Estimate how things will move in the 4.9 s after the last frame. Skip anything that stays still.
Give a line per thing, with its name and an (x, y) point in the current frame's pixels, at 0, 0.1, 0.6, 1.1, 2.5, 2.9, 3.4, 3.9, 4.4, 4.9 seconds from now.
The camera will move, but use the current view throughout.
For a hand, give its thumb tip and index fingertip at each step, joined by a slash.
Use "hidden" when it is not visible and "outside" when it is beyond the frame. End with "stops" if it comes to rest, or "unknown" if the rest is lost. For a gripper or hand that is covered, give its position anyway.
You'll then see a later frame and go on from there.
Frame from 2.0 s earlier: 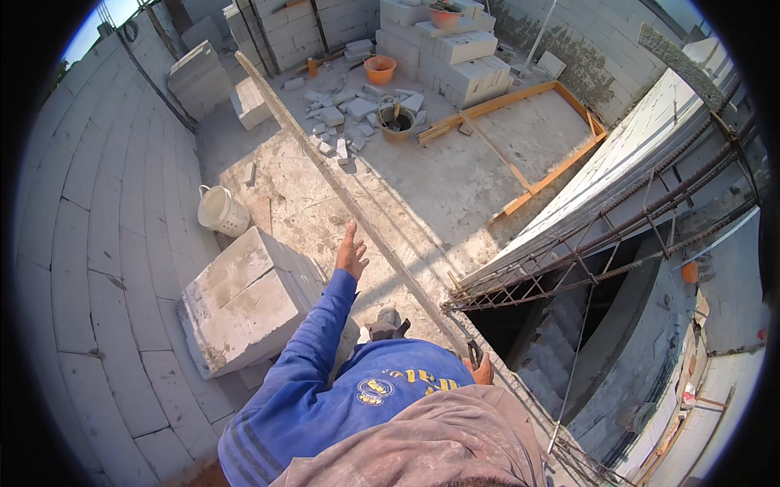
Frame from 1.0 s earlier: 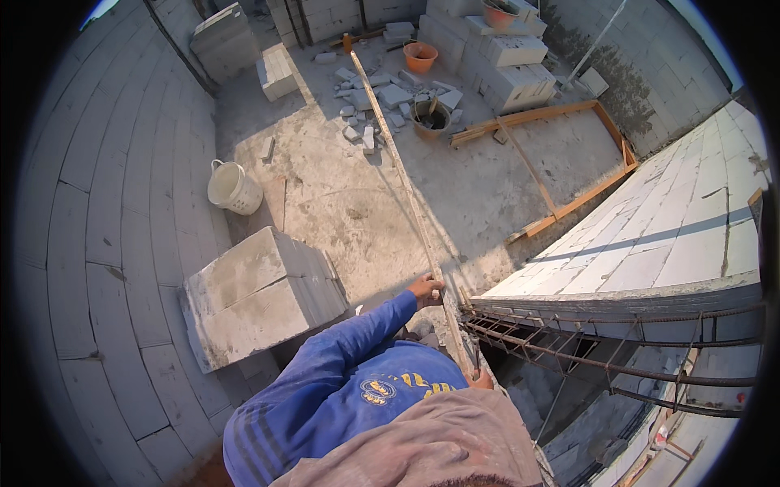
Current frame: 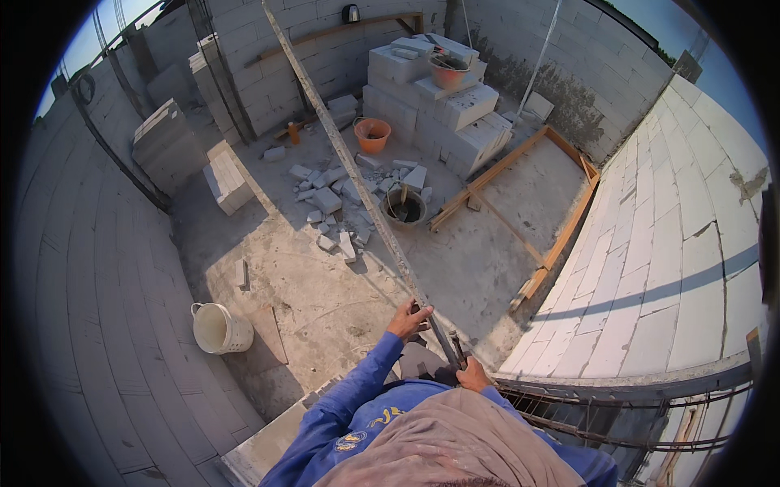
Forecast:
long metal straightedge bar: (408, 278) (397, 269) (361, 216) (333, 214) (323, 102) (310, 84) (285, 102) (287, 84) (336, 30) hidden
steel pincers with orange-trimmed handles: (458, 349) (450, 339) (412, 271) (364, 242) (302, 113) (292, 88) (289, 106) hidden hidden hidden
left hand: (432, 308)/(428, 302) (420, 294)/(417, 290) (377, 225)/(375, 226) (324, 190)/(329, 196) (193, 179)/(190, 166) (214, 172)/(214, 186) (217, 152)/(212, 167) (247, 120)/(241, 132) (319, 56)/(311, 53) (279, 151)/(285, 155)
right hand: (455, 369)/(464, 363) (444, 356)/(454, 350) (406, 290)/(416, 285) (361, 257)/(369, 250) (311, 111)/(311, 105) (302, 81)/(301, 78) (282, 108)/(290, 111) (261, 209)/(262, 221) (259, 178)/(260, 187) (229, 192)/(229, 201)

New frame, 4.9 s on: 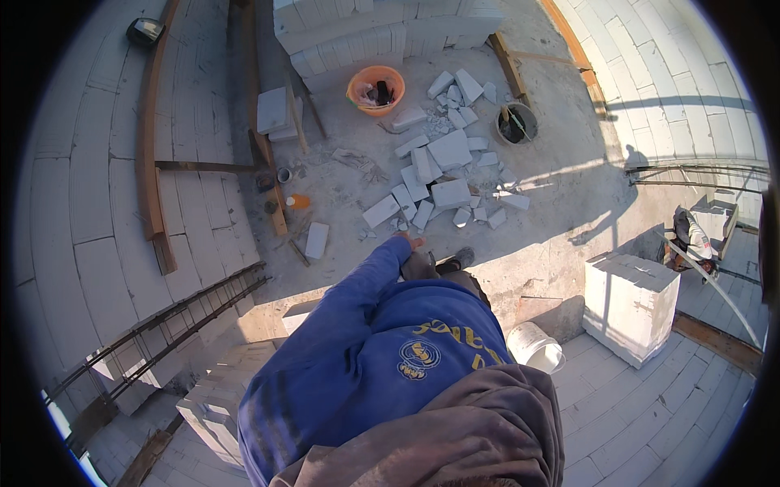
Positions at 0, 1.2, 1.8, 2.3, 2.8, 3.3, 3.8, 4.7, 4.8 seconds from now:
steel pincers with orange-trimmed handles: hidden hidden hidden hidden (623, 287) (701, 243) hidden hidden hidden
left hand: (427, 240)/(406, 230) (449, 221)/(430, 231) (498, 233)/(489, 224) (560, 196)/(549, 192) (651, 191)/(644, 183) (693, 170)/(685, 159) unknown
right hand: (481, 330)/(482, 331) (488, 341)/(493, 334) (507, 336)/(510, 335) (556, 308)/(555, 307) (620, 286)/(619, 286) (698, 251)/(698, 246) unknown

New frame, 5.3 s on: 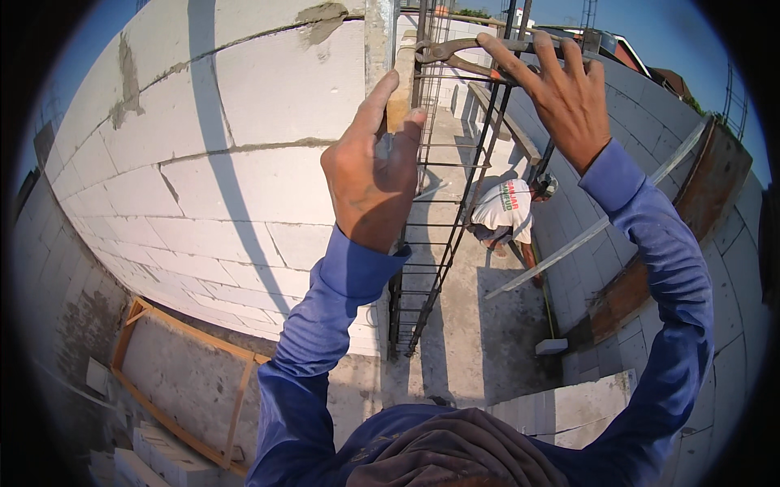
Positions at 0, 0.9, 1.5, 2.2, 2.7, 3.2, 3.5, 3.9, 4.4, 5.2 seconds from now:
steel pincers with orange-trimmed handles: (478, 58) (461, 100) (451, 107) (490, 98) (472, 90) (472, 89) (465, 106) (484, 125) (489, 45) (485, 59)
short wooden batten: (402, 80) (412, 84) (408, 85) (406, 73) (409, 74) (404, 78) (406, 88) (404, 90) (399, 88) (396, 97)
left hand: (417, 117)/(389, 84) (407, 114)/(380, 81) (412, 106)/(387, 90) (407, 90)/(385, 75) (416, 86)/(394, 71) (419, 94)/(397, 76) (425, 106)/(398, 82) (417, 115)/(390, 92) (409, 119)/(383, 95) (412, 127)/(385, 104)
right hand: (548, 67)/(486, 40) (464, 138)/(463, 97) (443, 144)/(465, 183) (523, 140)/(511, 102) (504, 134)/(496, 81) (515, 115)/(504, 79) (475, 142)/(480, 144) (490, 153)/(484, 153) (542, 65)/(509, 23) (540, 72)/(493, 30)

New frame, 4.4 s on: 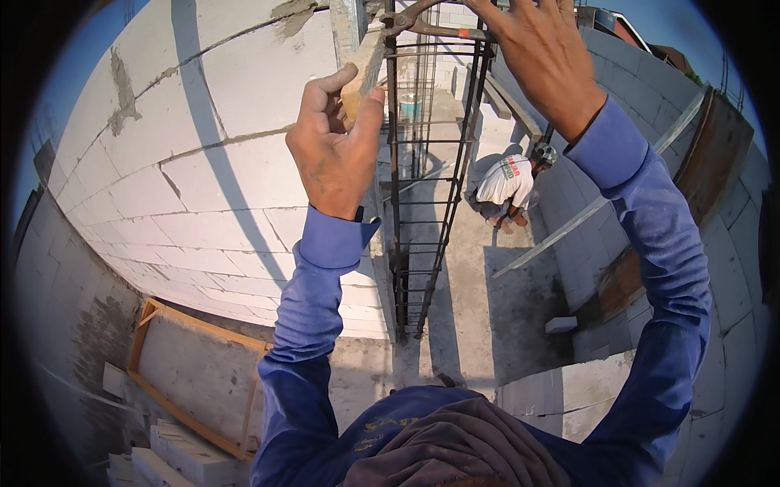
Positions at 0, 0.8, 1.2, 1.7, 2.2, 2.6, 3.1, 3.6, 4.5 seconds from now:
steel pincers with orange-trimmed handles: (453, 17) (452, 30) (458, 57) (462, 37) (459, 45) (457, 33) (450, 80) (415, 127) (450, 49)
short wooden batten: (366, 66) (362, 74) (369, 72) (365, 59) (365, 41) (369, 57) (370, 68) (370, 54) (367, 54)
left hand: (377, 93)/(353, 75) (378, 99)/(354, 82) (389, 99)/(359, 79) (382, 62)/(356, 48) (377, 49)/(355, 34) (381, 75)/(362, 58) (382, 103)/(361, 84) (394, 70)/(351, 66) (372, 64)/(366, 89)
right hand: (510, 30)/outside (509, 37)/(455, 2) (495, 88)/(462, 36) (503, 68)/(489, 30) (492, 83)/(480, 61) (504, 53)/(495, 25) (476, 119)/(489, 108) (410, 156)/(403, 147) (509, 88)/(467, 31)

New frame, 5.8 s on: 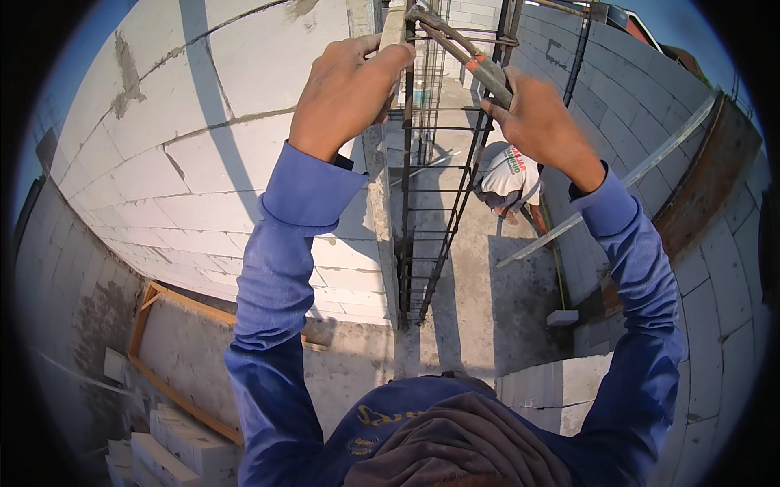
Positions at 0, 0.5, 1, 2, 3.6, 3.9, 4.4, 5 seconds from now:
steel pincers with orange-trimmed handles: (470, 58) (468, 150) (483, 161) (468, 41) (478, 74) (470, 36) (469, 38) (455, 65)
left hand: (399, 51)/(389, 72) (400, 50)/(390, 74) (383, 52)/(377, 70) (399, 50)/(386, 72) (382, 84)/(389, 69) (391, 78)/(394, 67) (405, 73)/(396, 67) (400, 79)/(402, 66)
right hand: (486, 106)/(505, 96) (451, 177)/(436, 184) (494, 189)/(493, 155) (522, 79)/(494, 29) (498, 108)/(493, 75) (512, 67)/(485, 16) (510, 68)/(504, 34) (436, 109)/(470, 121)

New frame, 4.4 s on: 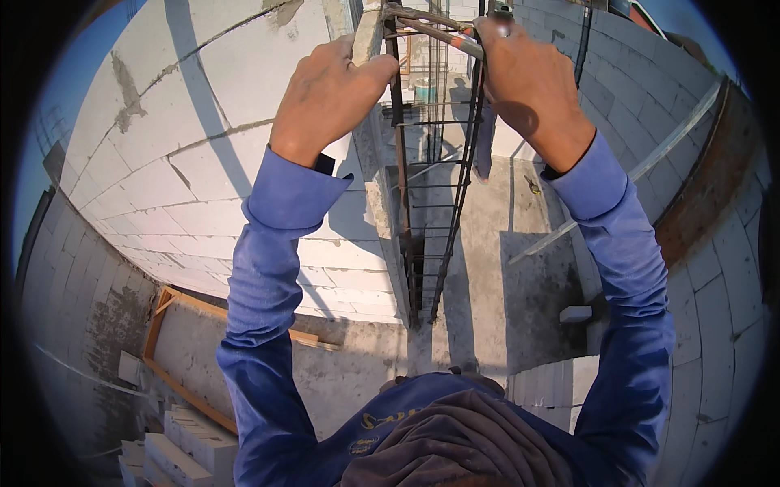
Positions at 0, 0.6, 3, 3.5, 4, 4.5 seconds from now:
steel pincers with orange-trimmed handles: (451, 33) (440, 62) hidden (455, 172) (449, 176) (460, 128)
short wooden batten: (368, 37) (367, 38) hidden (307, 53) (306, 48) hidden
right hand: (496, 60)/(487, 26) (422, 108)/(460, 119) (438, 228)/(436, 230) (439, 201)/(435, 203) (443, 182)/(438, 183) (452, 160)/(440, 158)

